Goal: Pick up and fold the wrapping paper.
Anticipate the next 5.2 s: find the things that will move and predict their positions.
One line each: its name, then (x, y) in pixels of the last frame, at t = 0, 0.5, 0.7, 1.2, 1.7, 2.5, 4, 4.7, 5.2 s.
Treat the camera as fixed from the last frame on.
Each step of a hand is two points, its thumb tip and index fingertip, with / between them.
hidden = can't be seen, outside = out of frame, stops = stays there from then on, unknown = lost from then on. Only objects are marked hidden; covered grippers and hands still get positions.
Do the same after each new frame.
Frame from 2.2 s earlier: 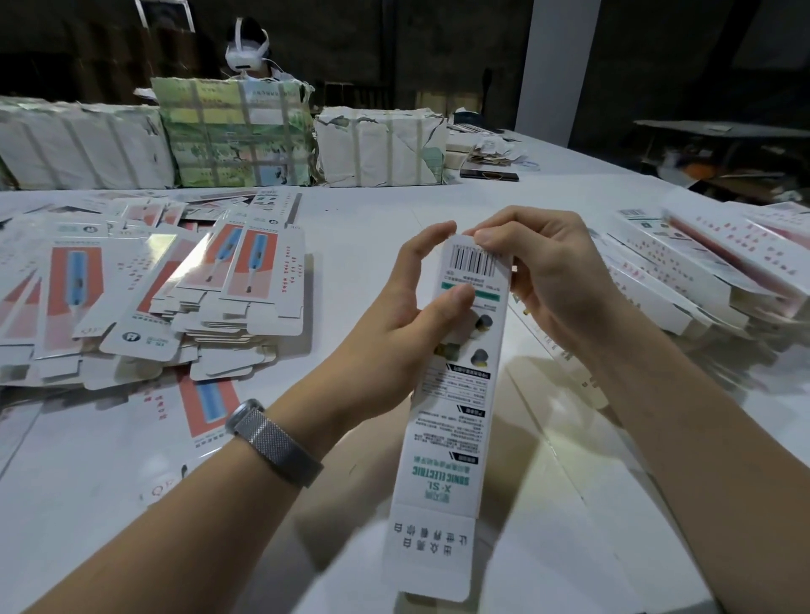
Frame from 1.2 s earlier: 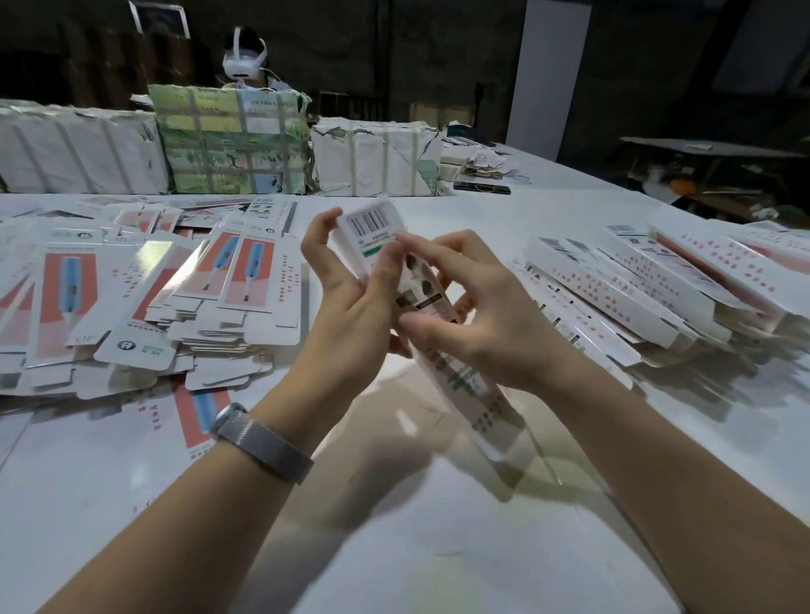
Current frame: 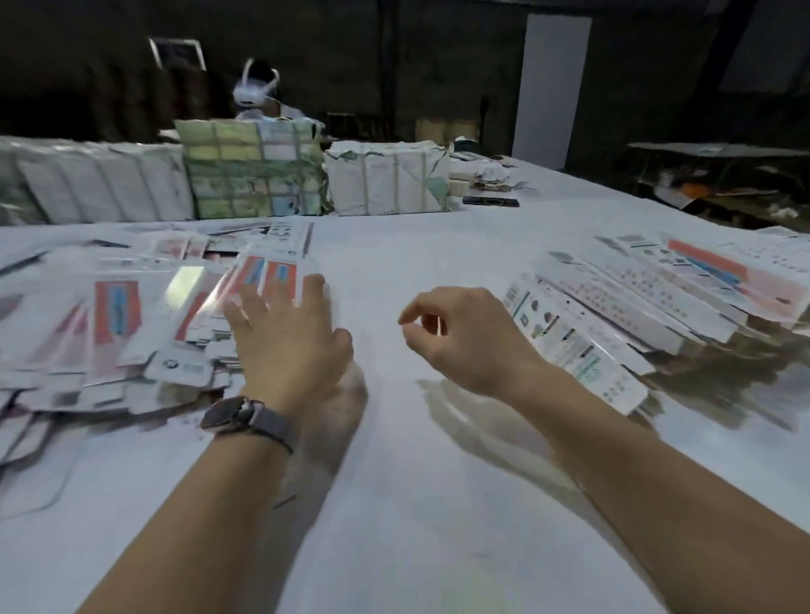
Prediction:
white and pink toothbrush carton: (278, 281) (338, 278) (404, 261) (460, 341) (442, 371) (440, 380) (445, 415) (419, 421) (410, 424)
left hand: (334, 330)/(315, 286) (321, 287)/(335, 244) (384, 300)/(384, 262) (441, 405)/(471, 297) (441, 295)/(483, 298) (443, 292)/(463, 292) (453, 298)/(436, 248) (490, 347)/(452, 267) (451, 332)/(442, 267)
right hand: (407, 325)/(398, 328) (409, 331)/(395, 332) (436, 278)/(441, 243) (506, 238)/(511, 211) (459, 262)/(462, 237) (487, 260)/(497, 287) (485, 250)/(482, 276) (486, 262)/(473, 285) (479, 262)/(479, 286)

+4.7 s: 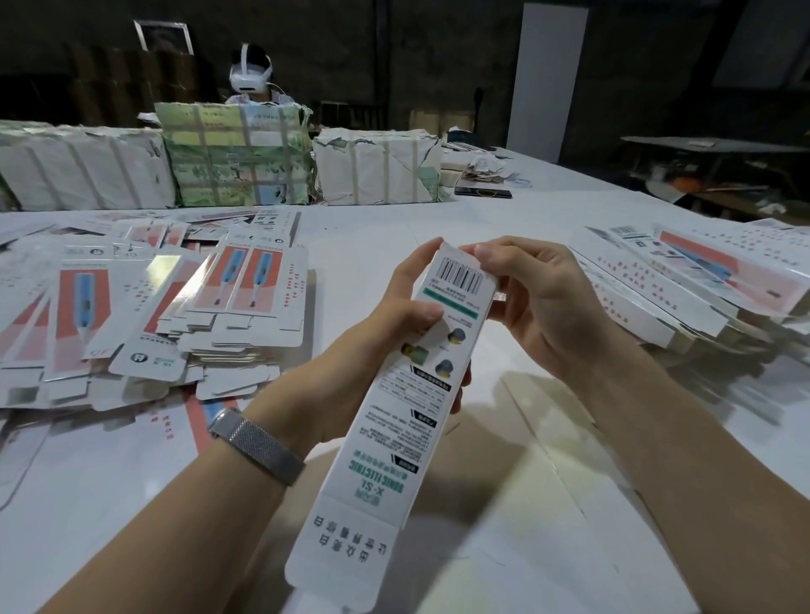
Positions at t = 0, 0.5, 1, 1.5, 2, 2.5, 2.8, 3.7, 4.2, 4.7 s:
white and pink toothbrush carton: (402, 418) (393, 422) (388, 429) (380, 421) (448, 317) (683, 261) stops
white and pink toothbrush carton: (265, 281) (265, 281) (265, 281) (265, 281) (265, 281) (265, 281) (265, 281) (449, 275) (400, 366) (417, 393)
left hand: (479, 340)/(443, 257) (439, 324)/(433, 257) (446, 322)/(439, 261) (429, 321)/(414, 256) (399, 244)/(357, 178) (389, 246)/(412, 230) (373, 291)/(373, 265) (400, 335)/(402, 308) (416, 284)/(458, 279) (423, 280)/(471, 315)
right hand: (477, 251)/(463, 275) (470, 251)/(470, 276) (469, 267)/(448, 274) (466, 261)/(433, 256) (414, 318)/(414, 243) (660, 245)/(661, 235) (471, 249)/(461, 236) (474, 235)/(501, 186) (429, 285)/(418, 225) (449, 255)/(463, 278)

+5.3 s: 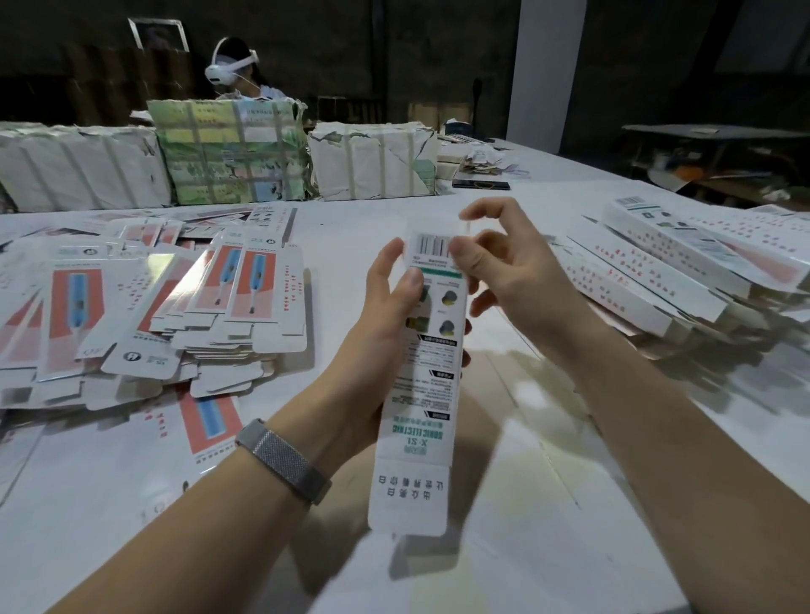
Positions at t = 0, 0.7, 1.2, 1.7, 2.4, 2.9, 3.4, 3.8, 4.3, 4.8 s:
white and pink toothbrush carton: (424, 380) (412, 362) (417, 396) (420, 405) (429, 417) (420, 418) (408, 420) (430, 312) (682, 242) (712, 235)
left hand: (418, 267)/(408, 229) (384, 244)/(389, 200) (387, 254)/(400, 257) (395, 256)/(387, 227) (428, 280)/(436, 249) (432, 278)/(433, 251) (406, 266)/(410, 257) (355, 239)/(342, 233) (379, 247)/(400, 227) (377, 292)/(378, 269)
right hand: (452, 235)/(457, 228) (429, 253)/(438, 205) (423, 267)/(405, 253) (428, 272)/(430, 230) (446, 267)/(443, 271) (452, 254)/(443, 265) (445, 241)/(418, 258) (398, 316)/(400, 251) (631, 231)/(645, 240) (464, 238)/(453, 244)

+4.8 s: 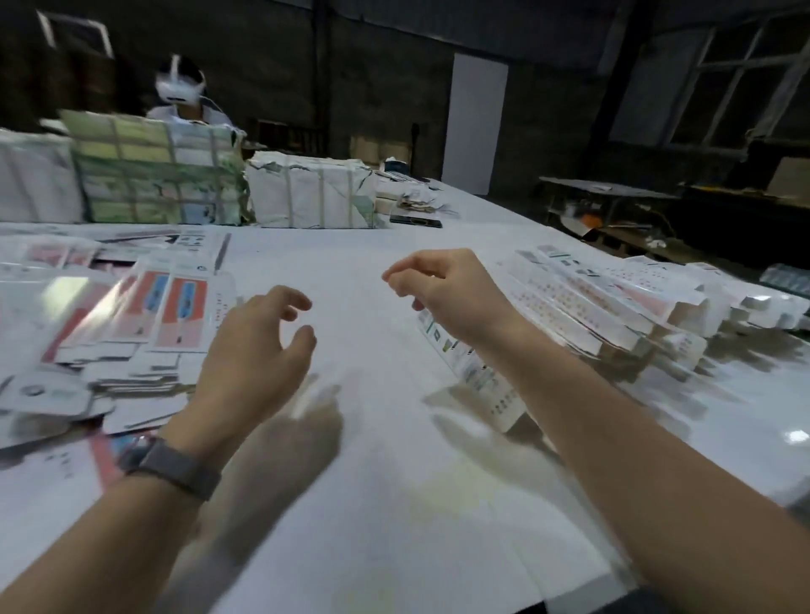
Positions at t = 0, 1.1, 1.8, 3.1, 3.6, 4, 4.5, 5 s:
white and pink toothbrush carton: (190, 313) (364, 366) (318, 404) (319, 411) (311, 420) (334, 442) (316, 436) (347, 424)
left hand: (309, 323)/(311, 302) (347, 372)/(355, 315) (313, 296)/(369, 323) (334, 303)/(393, 352) (330, 306)/(383, 349) (332, 309)/(380, 343) (341, 317)/(387, 348) (328, 305)/(327, 267)
right hand: (392, 277)/(381, 281) (377, 281)/(385, 235) (346, 289)/(354, 299) (362, 291)/(375, 310) (362, 300)/(375, 317) (349, 326)/(355, 324) (375, 312)/(386, 333) (362, 276)/(358, 261)

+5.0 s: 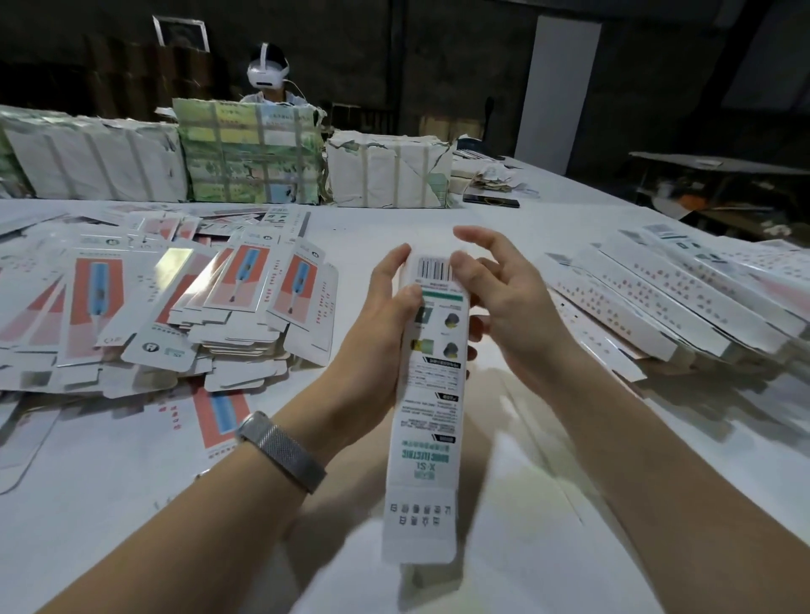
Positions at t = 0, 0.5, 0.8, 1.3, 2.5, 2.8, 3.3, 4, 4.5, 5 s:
white and pink toothbrush carton: (430, 405) (427, 407) (428, 415) (434, 433) (418, 416) (446, 353) (703, 224) (742, 256) stops
white and pink toothbrush carton: (301, 292) (301, 292) (301, 292) (301, 292) (301, 292) (301, 292) (301, 292) (320, 292) (324, 311) (400, 256)
left hand: (416, 281)/(416, 241) (408, 282)/(418, 257) (413, 281)/(407, 239) (451, 302)/(441, 249) (420, 277)/(428, 257) (405, 260)/(391, 210) (408, 284)/(424, 259) (373, 338)/(347, 304) (367, 337)/(339, 305) (376, 292)/(384, 250)
right hand: (453, 252)/(447, 236) (433, 283)/(421, 272) (446, 285)/(441, 253) (457, 272)/(447, 274) (457, 253)/(421, 258) (412, 299)/(411, 236) (665, 208)/(673, 170) (529, 200)/(504, 214) (412, 294)/(394, 299) (454, 265)/(454, 242)

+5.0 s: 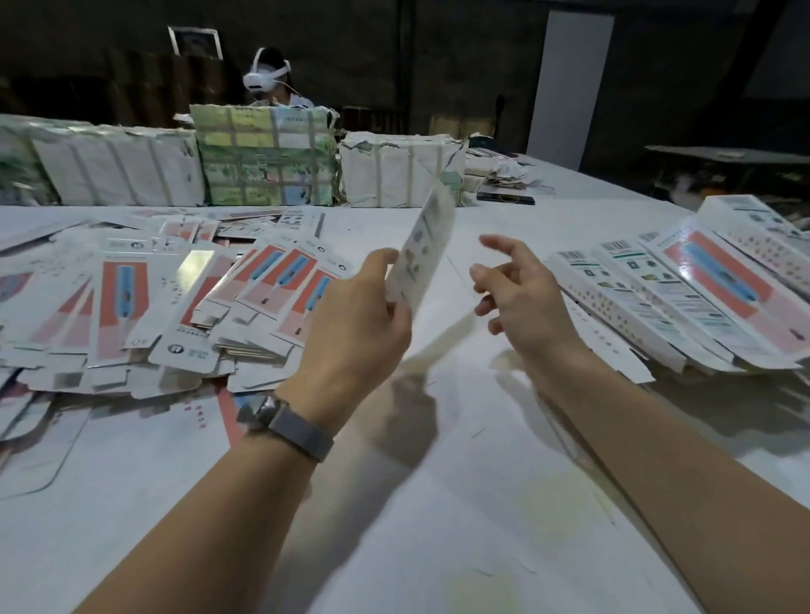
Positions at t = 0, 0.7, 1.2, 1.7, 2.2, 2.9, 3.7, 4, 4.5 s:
white and pink toothbrush carton: (420, 253) (434, 344) (429, 387) (444, 399) (439, 389) (451, 413) (457, 428) (455, 430) (437, 413)
left hand: (396, 291)/(403, 248) (457, 282)/(468, 262) (440, 280)/(480, 294) (452, 292)/(445, 263) (416, 280)/(436, 250) (443, 289)/(448, 246) (464, 306)/(470, 242) (458, 304)/(471, 260) (432, 289)/(446, 254)
right hand: (474, 263)/(473, 239) (477, 269)/(473, 234) (472, 264)/(473, 281) (494, 253)/(503, 275) (469, 272)/(453, 253) (491, 255)/(493, 270) (495, 270)/(484, 276) (494, 267)/(482, 278) (487, 253)/(453, 259)

